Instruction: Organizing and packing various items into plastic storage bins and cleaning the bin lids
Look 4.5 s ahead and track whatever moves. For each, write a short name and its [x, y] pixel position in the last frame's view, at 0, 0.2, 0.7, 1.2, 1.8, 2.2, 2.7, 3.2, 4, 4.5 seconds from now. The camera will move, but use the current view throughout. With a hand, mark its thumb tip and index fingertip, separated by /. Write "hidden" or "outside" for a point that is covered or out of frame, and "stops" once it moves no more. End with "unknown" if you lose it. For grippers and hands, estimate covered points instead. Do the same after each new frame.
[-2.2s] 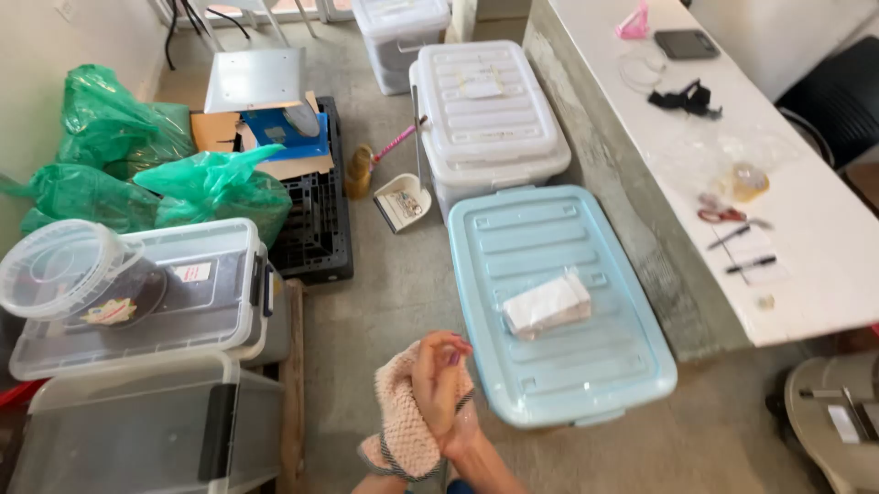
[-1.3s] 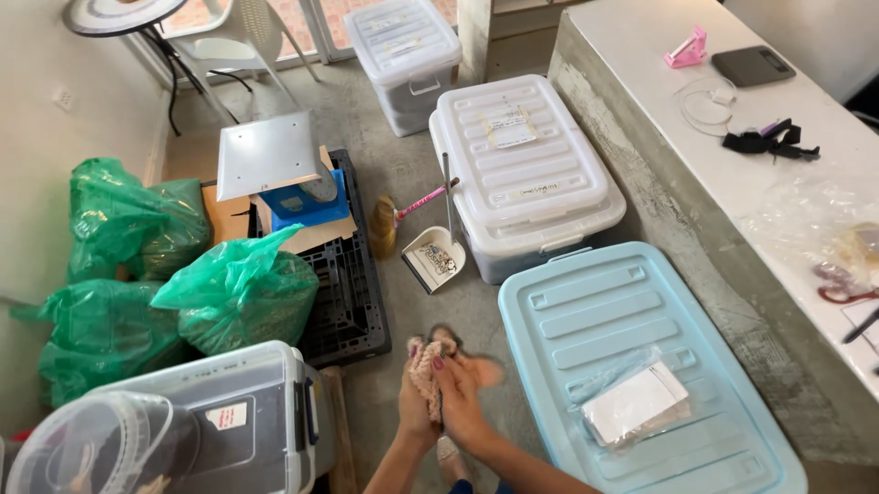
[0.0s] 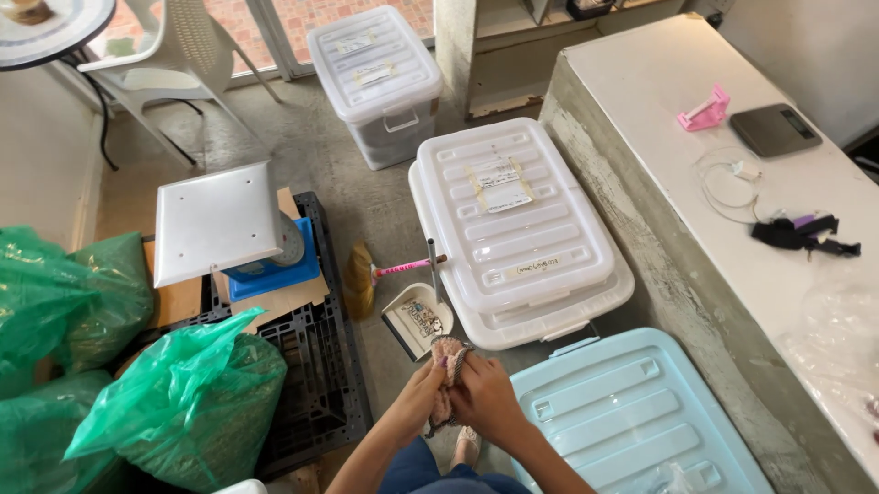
peach cleaning cloth with gray trim: [445, 373] [452, 365] [441, 342] [440, 341] [441, 340] [441, 343] [436, 346] [434, 343] [448, 318] [487, 335]
left hand: [444, 360]/[462, 364] [457, 343]/[474, 358] [446, 320]/[458, 338] [447, 317]/[463, 333] [447, 316]/[466, 328] [442, 322]/[462, 330] [436, 324]/[458, 328] [435, 324]/[454, 331] [430, 310]/[434, 289] [425, 323]/[431, 328]
right hand: [450, 387]/[453, 371] [461, 379]/[463, 366] [445, 359]/[446, 348] [442, 359]/[447, 351] [442, 358]/[447, 353] [443, 362]/[445, 354] [436, 361]/[438, 353] [436, 363]/[438, 350] [442, 334]/[434, 324] [526, 343]/[495, 323]

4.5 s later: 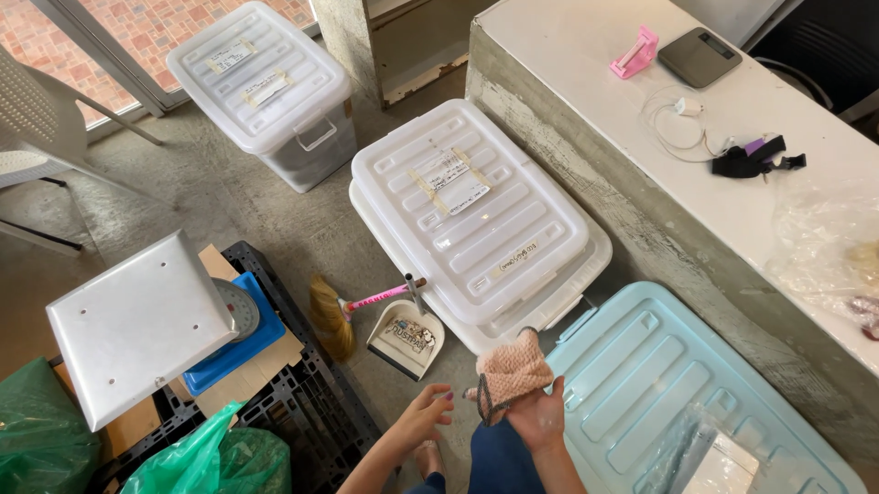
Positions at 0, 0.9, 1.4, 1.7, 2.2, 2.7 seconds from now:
peach cleaning cloth with gray trim: [512, 373] [479, 296] [575, 227] [516, 243] [486, 237] [524, 208]
left hand: [450, 394]/[454, 390] [448, 299]/[442, 315] [455, 306]/[442, 310] [457, 307]/[444, 313] [458, 315]/[442, 314] [459, 316]/[442, 315]
right hand: [559, 372]/[514, 355] [480, 316]/[474, 308] [565, 239]/[566, 224] [499, 259]/[499, 245] [477, 252]/[465, 242] [500, 222]/[508, 207]

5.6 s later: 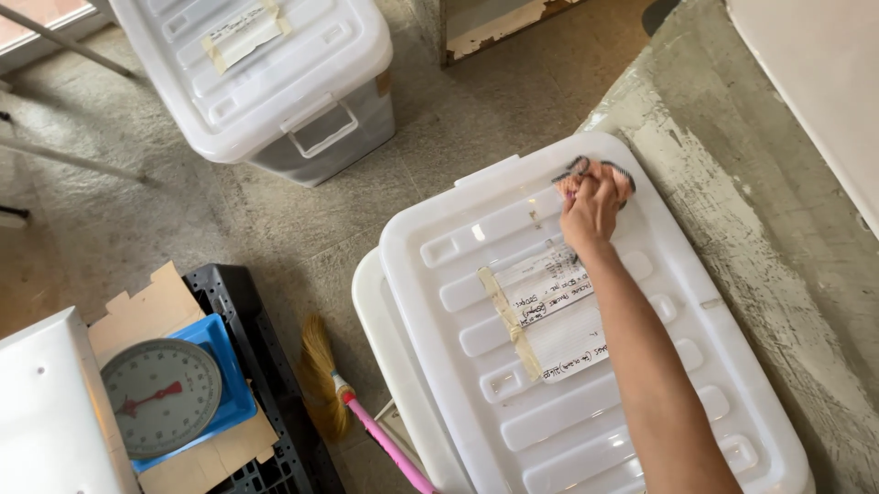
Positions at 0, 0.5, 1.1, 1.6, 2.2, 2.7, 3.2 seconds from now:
peach cleaning cloth with gray trim: [595, 184] [655, 264] [708, 484] [648, 453] outside outside outside
right hand: [568, 196]/[585, 176] [643, 278]/[655, 253] outside/[683, 473] [648, 461]/[672, 435] outside outside outside

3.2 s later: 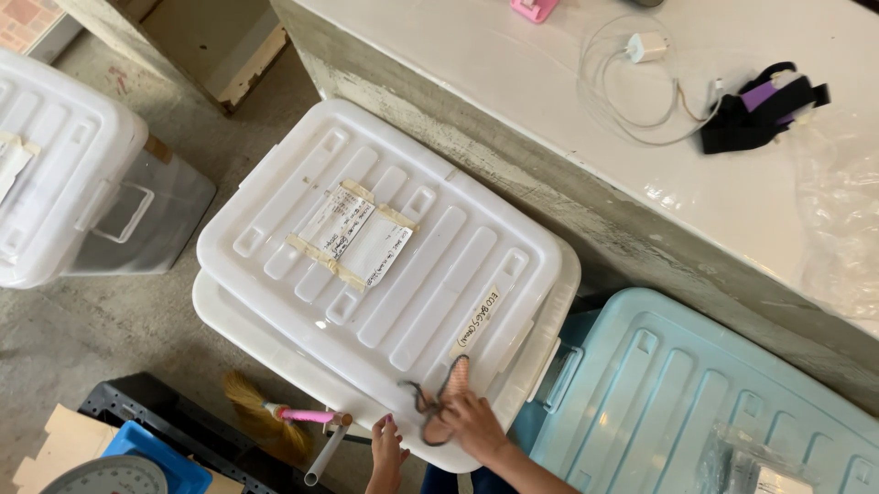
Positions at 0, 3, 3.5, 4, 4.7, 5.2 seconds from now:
peach cleaning cloth with gray trim: [442, 403] [221, 254] [364, 367] [497, 376] [527, 449] [769, 286]
right hand: [452, 429]/[441, 418] [224, 296]/[196, 275] [326, 393]/[312, 363] [452, 335]/[459, 319] [535, 419]/[544, 436] [805, 303]/[812, 272]

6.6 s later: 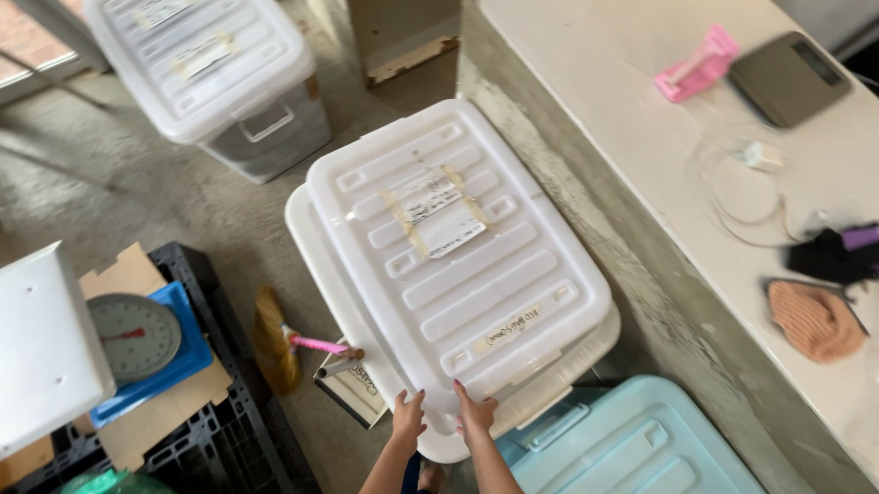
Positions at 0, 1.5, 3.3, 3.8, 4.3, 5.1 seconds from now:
peach cleaning cloth with gray trim: [816, 318] [793, 309] outside [151, 127] [157, 96] [166, 88]
left hand: [420, 390]/[404, 390] [515, 422]/[522, 407] [1, 309]/[30, 300] [128, 124]/[133, 122] [169, 143]/[188, 143] [186, 144]/[185, 157]
right hand: [457, 382]/[485, 400] [773, 321]/[799, 311] unknown

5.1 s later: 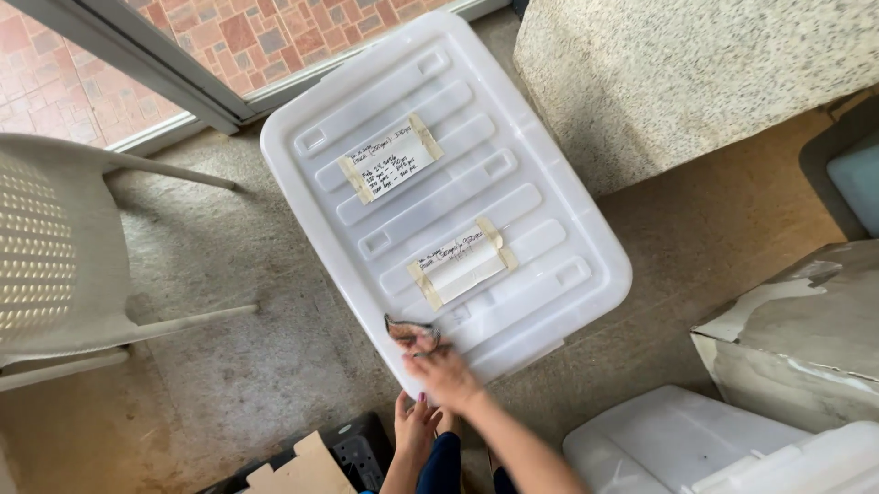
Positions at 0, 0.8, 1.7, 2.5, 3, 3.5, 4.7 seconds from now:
peach cleaning cloth with gray trim: [415, 339] [388, 278] [378, 303] [310, 141] [389, 117] [421, 62] [441, 44]
left hand: [423, 397]/[407, 391] [428, 398]/[407, 384] [397, 358]/[365, 329] unknown
right hand: [417, 370]/[406, 350] [384, 312]/[366, 290] [392, 339]/[369, 327] [310, 147]/[291, 143] [374, 147]/[359, 127] [420, 84]/[412, 60] [436, 67]/[440, 35]

